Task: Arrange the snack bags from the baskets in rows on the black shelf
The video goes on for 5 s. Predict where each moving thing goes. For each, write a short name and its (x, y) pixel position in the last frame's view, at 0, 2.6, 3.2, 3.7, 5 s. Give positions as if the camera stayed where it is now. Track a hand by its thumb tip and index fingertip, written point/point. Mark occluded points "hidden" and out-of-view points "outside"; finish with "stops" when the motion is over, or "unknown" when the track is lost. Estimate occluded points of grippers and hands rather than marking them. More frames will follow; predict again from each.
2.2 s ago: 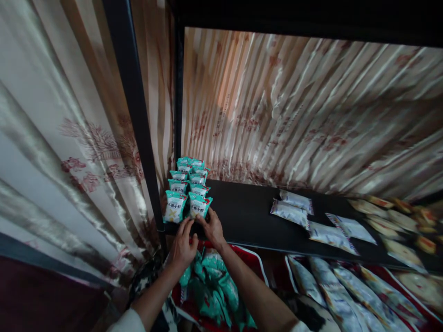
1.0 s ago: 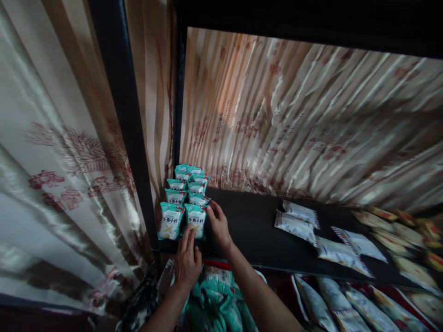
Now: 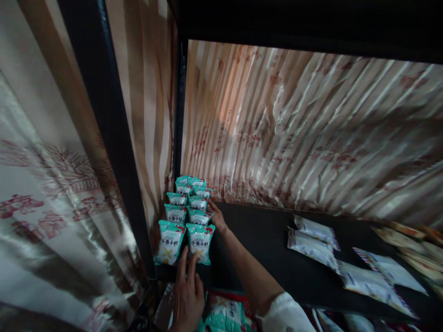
left hand: (193, 275)/(196, 253) (191, 273)/(194, 251) (191, 274)/(194, 251) (192, 279)/(194, 254) outside
right hand: (207, 205)/(206, 200) (220, 220)/(214, 216) (207, 247)/(208, 234) (203, 252)/(210, 231) unknown

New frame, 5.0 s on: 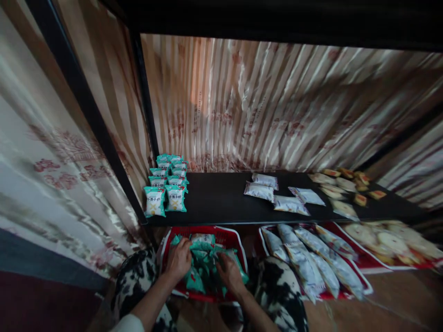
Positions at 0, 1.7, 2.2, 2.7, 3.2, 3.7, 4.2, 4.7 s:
teal snack bag: hidden (223, 263) (222, 240) (216, 229) (213, 194) (202, 169) (195, 165) (195, 167)
left hand: (186, 251)/(195, 243) (217, 279)/(220, 254) (217, 245)/(212, 235) unknown

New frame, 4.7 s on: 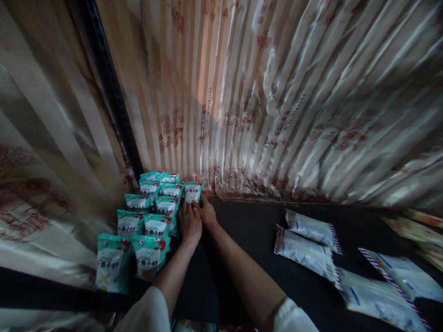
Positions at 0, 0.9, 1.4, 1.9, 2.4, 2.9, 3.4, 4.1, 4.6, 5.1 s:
teal snack bag: hidden hidden outside outside outside outside (209, 246) (194, 206) stops
left hand: (194, 209)/(192, 202) (199, 259)/(205, 248) outside outside outside outside/(190, 319) (202, 286)/(195, 258) (195, 238)/(191, 222) (194, 234)/(191, 221) (195, 238)/(191, 224)
right hand: (194, 202)/(197, 196) (210, 234)/(211, 224) outside outside outside outside (212, 272)/(214, 252) (198, 223)/(200, 209) (196, 220)/(198, 208) unknown

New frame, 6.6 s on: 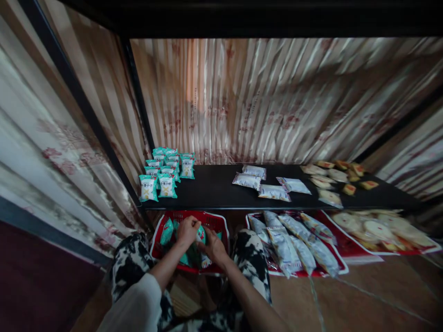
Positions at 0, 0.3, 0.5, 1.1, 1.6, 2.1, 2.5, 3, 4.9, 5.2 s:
teal snack bag: (200, 234) (206, 229) (209, 219) (202, 207) (195, 198) (193, 174) (187, 169) stops
left hand: (198, 221)/(199, 222) (191, 215)/(193, 213) (200, 223)/(199, 219) (195, 210)/(193, 203) (192, 200)/(197, 189) (190, 190)/(193, 181) (188, 189)/(188, 178) (187, 189)/(187, 178) (190, 223)/(189, 224) (187, 223)/(187, 223)
right hand: (200, 244)/(201, 227) (208, 230)/(208, 221) (210, 220)/(210, 216) (205, 213)/(202, 220) (201, 206)/(200, 193) (196, 180)/(199, 179) (190, 173)/(193, 173) (189, 173)/(191, 172) (200, 233)/(197, 229) (203, 228)/(204, 222)

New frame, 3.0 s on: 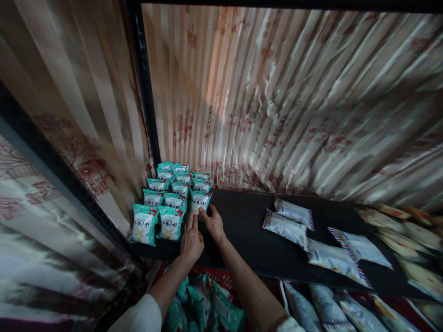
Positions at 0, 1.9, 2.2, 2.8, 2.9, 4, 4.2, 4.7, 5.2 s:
teal snack bag: hidden (202, 293) (201, 301) (208, 318) (213, 320) (208, 240) (201, 232) (197, 223) (195, 221)
left hand: (197, 234)/(198, 215) (195, 287)/(193, 286) (191, 290)/(190, 289) (192, 317)/(192, 309) (195, 319)/(196, 311) (201, 274)/(198, 265) (200, 261)/(196, 247) (198, 250)/(192, 235) (198, 248)/(189, 231)
right hand: (201, 209)/(204, 205) (209, 311)/(205, 298) (217, 310)/(217, 293) outside/(219, 328) outside/(218, 330) (211, 245)/(213, 235) (205, 237)/(207, 228) (200, 228)/(205, 215) (200, 226)/(205, 213)

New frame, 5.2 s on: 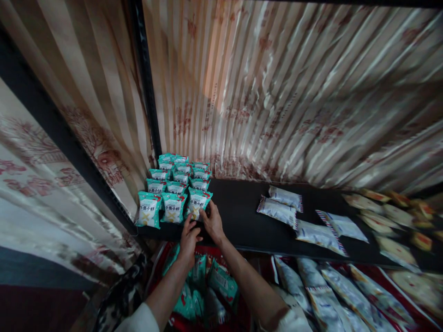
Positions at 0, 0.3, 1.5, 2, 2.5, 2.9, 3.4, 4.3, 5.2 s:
teal snack bag: hidden hidden (204, 305) (215, 299) (205, 265) (206, 238) (201, 217) (198, 215) (197, 214)
left hand: (200, 228)/(191, 215) (198, 230)/(191, 216) (191, 300)/(193, 290) (209, 307)/(203, 278) unknown
right hand: (202, 210)/(206, 199) (205, 216)/(211, 206) (220, 305)/(212, 301) (228, 288)/(218, 281) (213, 283)/(214, 258) (210, 252)/(213, 237) (204, 227)/(210, 216) (199, 223)/(206, 215) (198, 224)/(204, 213)

